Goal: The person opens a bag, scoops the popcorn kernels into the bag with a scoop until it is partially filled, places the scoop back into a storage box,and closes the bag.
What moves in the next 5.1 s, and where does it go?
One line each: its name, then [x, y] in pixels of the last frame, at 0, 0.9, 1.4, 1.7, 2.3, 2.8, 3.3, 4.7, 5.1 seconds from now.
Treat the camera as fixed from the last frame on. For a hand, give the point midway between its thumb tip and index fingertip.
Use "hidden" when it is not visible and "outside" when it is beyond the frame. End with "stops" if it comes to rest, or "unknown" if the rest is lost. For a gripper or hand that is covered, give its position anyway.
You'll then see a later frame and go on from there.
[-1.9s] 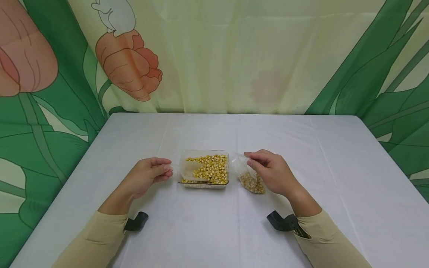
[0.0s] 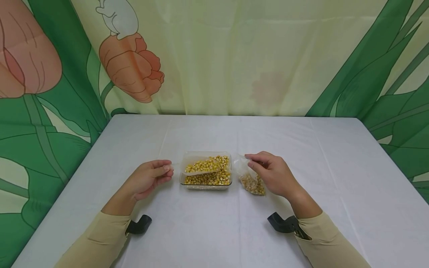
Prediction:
translucent plastic scoop: [194, 167] [207, 162] [218, 162] [222, 163] [226, 163] [227, 163] [226, 160] [185, 154] [181, 153]
left hand: [172, 166] [183, 161] [195, 160] [200, 160] [206, 158] [209, 155] [207, 153] [164, 143] [163, 140]

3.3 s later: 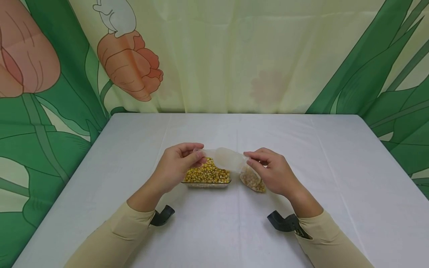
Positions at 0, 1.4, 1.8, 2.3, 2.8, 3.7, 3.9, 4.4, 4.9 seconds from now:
translucent plastic scoop: [225, 159] [185, 153] [181, 152] [186, 154] [189, 156] [195, 160] [195, 160] [200, 160] [200, 161]
left hand: [206, 151] [163, 141] [162, 139] [172, 141] [174, 145] [177, 154] [177, 155] [181, 156] [181, 159]

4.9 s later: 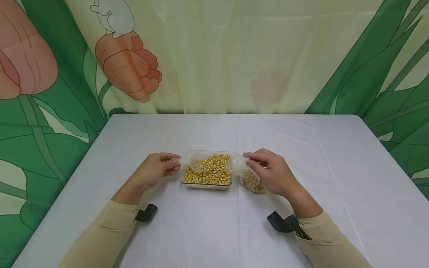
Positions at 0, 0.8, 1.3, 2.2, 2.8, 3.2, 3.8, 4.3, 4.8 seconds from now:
translucent plastic scoop: [199, 162] [196, 164] [196, 163] [199, 161] [209, 161] [214, 161] [221, 161] [226, 163] [228, 163]
left hand: [180, 160] [176, 162] [173, 161] [173, 160] [184, 159] [190, 158] [199, 157] [203, 159] [208, 157]

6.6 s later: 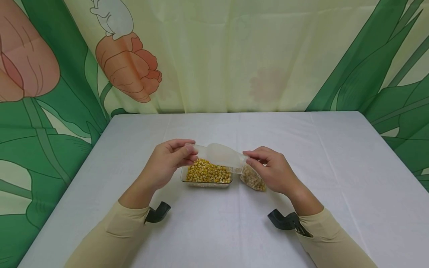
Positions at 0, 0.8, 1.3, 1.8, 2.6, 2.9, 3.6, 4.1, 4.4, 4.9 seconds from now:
translucent plastic scoop: [219, 155] [196, 160] [185, 160] [190, 163] [192, 169] [194, 171] [198, 173] [198, 172] stops
left hand: [196, 146] [171, 149] [168, 147] [174, 152] [176, 162] [179, 167] [182, 170] [182, 170] stops

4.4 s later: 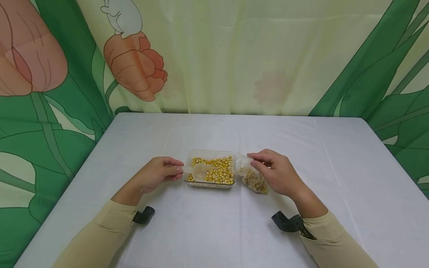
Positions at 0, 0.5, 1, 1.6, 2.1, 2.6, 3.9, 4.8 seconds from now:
translucent plastic scoop: [200, 172] [201, 169] [203, 163] [210, 160] [221, 161] [225, 160] stops
left hand: [184, 169] [182, 168] [181, 164] [186, 159] [198, 158] [203, 156] [206, 148] [208, 152]

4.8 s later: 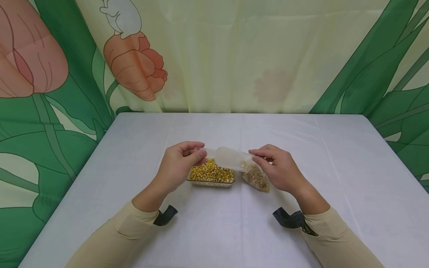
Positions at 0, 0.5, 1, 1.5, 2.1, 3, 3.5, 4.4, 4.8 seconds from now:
translucent plastic scoop: [227, 158] [227, 158] [223, 155] [210, 156] [192, 158] [196, 159] [199, 161] [206, 164] [206, 164]
left hand: [208, 151] [207, 151] [200, 148] [186, 148] [174, 150] [180, 153] [183, 155] [189, 161] [188, 160]

